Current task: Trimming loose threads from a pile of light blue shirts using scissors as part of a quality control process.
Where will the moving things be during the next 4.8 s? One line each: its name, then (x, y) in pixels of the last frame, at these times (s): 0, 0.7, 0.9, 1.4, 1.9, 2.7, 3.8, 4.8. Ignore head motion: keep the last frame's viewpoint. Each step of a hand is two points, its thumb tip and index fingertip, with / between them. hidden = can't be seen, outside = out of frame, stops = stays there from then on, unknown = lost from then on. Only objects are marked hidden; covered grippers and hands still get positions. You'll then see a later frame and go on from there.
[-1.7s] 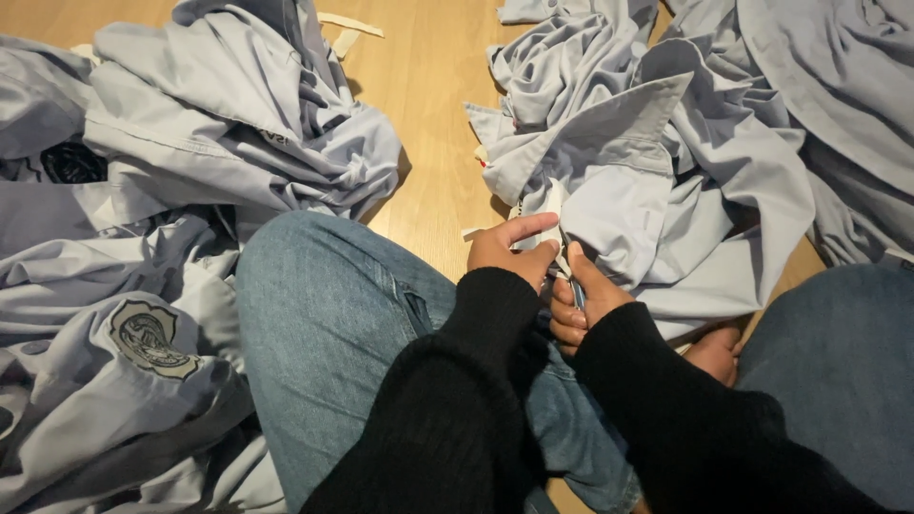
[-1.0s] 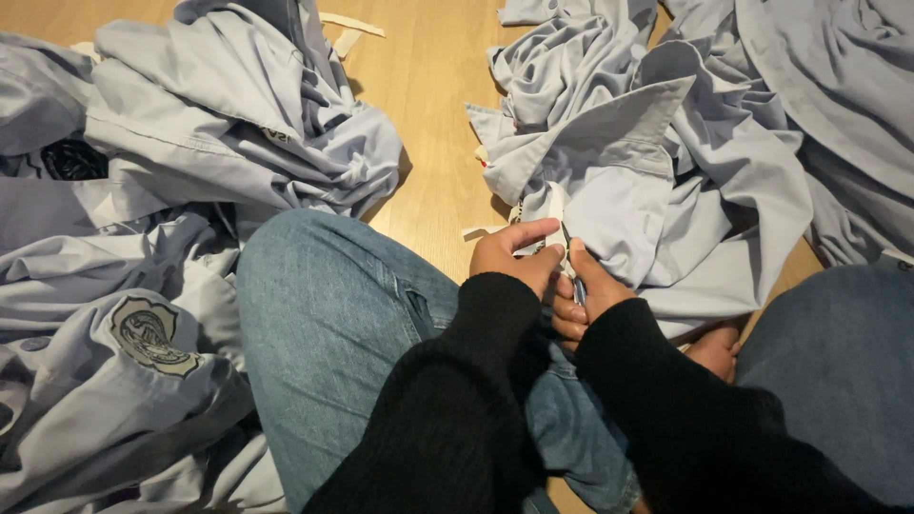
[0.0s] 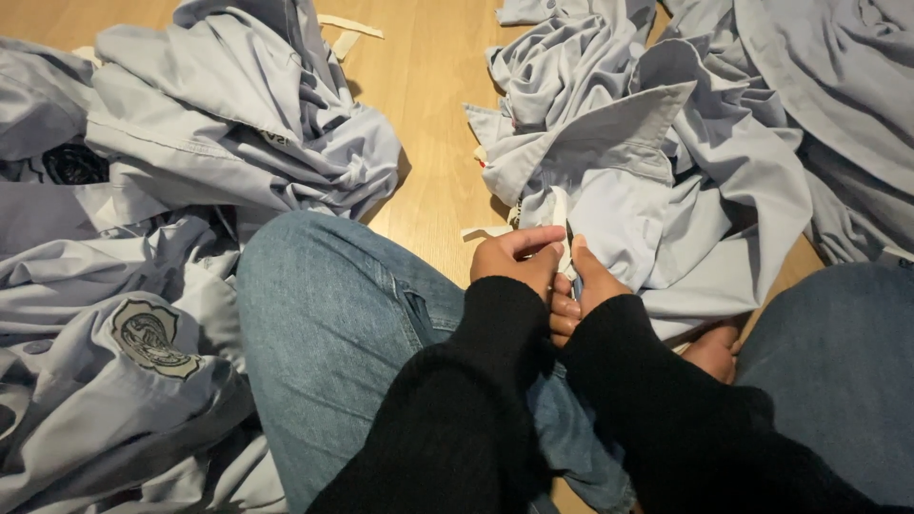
left hand: (569, 255)/(571, 235) (556, 214)/(554, 214) (551, 222)/(550, 223) (547, 225)/(548, 203) (548, 243)/(551, 217) (553, 244)/(550, 212) (552, 243)/(556, 209) (560, 213)/(553, 218)
right hand: (580, 240)/(561, 288) (581, 243)/(563, 294) (583, 241)/(565, 292) (584, 240)/(571, 299) (581, 235)/(562, 291) (570, 240)/(558, 296) (569, 238)/(560, 294) (588, 247)/(576, 310)

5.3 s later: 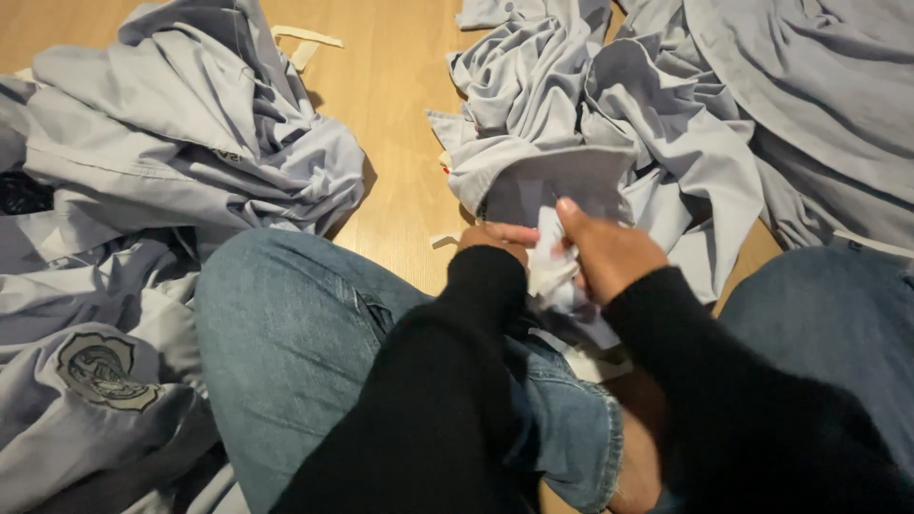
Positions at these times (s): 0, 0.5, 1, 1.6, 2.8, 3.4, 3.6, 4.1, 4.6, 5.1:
small metal thread snips: (561, 250) (567, 224) (568, 197) (564, 230) (517, 287) (506, 270) (503, 268) stops
light blue shirt with white patch backing: (611, 203) (600, 201) (600, 200) (595, 195) (588, 193) stops
left hand: (515, 249)/(537, 239) (524, 262)/(507, 262) (491, 216)/(487, 226) (467, 226)/(477, 216) (481, 254)/(476, 208) (489, 255)/(480, 212) (488, 257)/(480, 213) stops
right hand: (555, 200)/(556, 253) (547, 211)/(573, 211) (547, 221)/(565, 197) (567, 209)/(538, 242) (521, 262)/(513, 328) (515, 251)/(501, 309) (510, 255)/(506, 314) stops

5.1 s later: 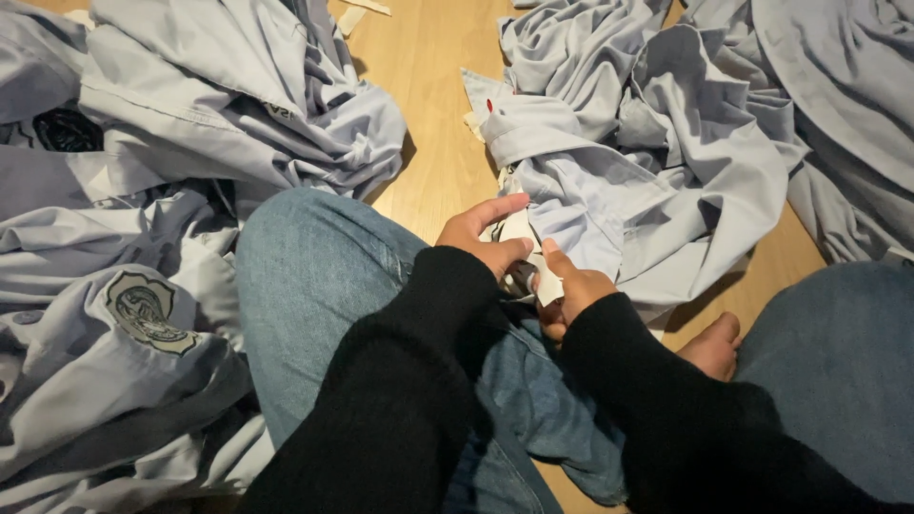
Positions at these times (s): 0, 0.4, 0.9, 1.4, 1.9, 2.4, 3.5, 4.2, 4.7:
small metal thread snips: (540, 246) (539, 242) (539, 238) (538, 237) (565, 258) (578, 242) (591, 248) (573, 268) (565, 269)
left hand: (530, 245)/(523, 197) (535, 252)/(521, 201) (543, 260)/(531, 202) (541, 260)/(528, 204) (513, 260)/(503, 217) (557, 292)/(547, 265) (511, 210)/(505, 195) (528, 234)/(520, 203) (529, 244)/(523, 207)
right hand: (548, 243)/(541, 296) (549, 238)/(539, 288) (551, 227)/(547, 287) (547, 233)/(540, 286) (560, 238)/(557, 294) (557, 248)/(570, 277) (589, 211)/(566, 268) (569, 241)/(564, 302) (562, 240)/(555, 298)

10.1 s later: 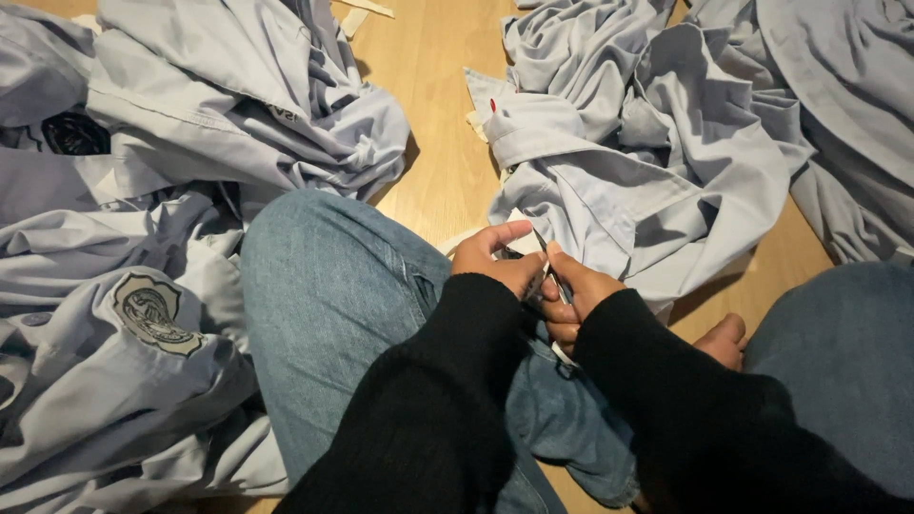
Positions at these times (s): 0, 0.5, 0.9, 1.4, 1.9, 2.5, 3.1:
small metal thread snips: (554, 273) (553, 273) (553, 270) (575, 265) (572, 232) (583, 248) (573, 257)
left hand: (542, 258)/(524, 230) (547, 261)/(531, 229) (548, 267)/(531, 234) (522, 234)/(492, 224) (546, 247)/(525, 238) (521, 229)/(516, 252) (508, 250)/(520, 233)
right hand: (556, 241)/(549, 294) (554, 240)/(547, 293) (554, 240)/(548, 293) (576, 235)/(576, 293) (568, 256)/(568, 271) (564, 254)/(561, 285) (554, 254)/(548, 287)

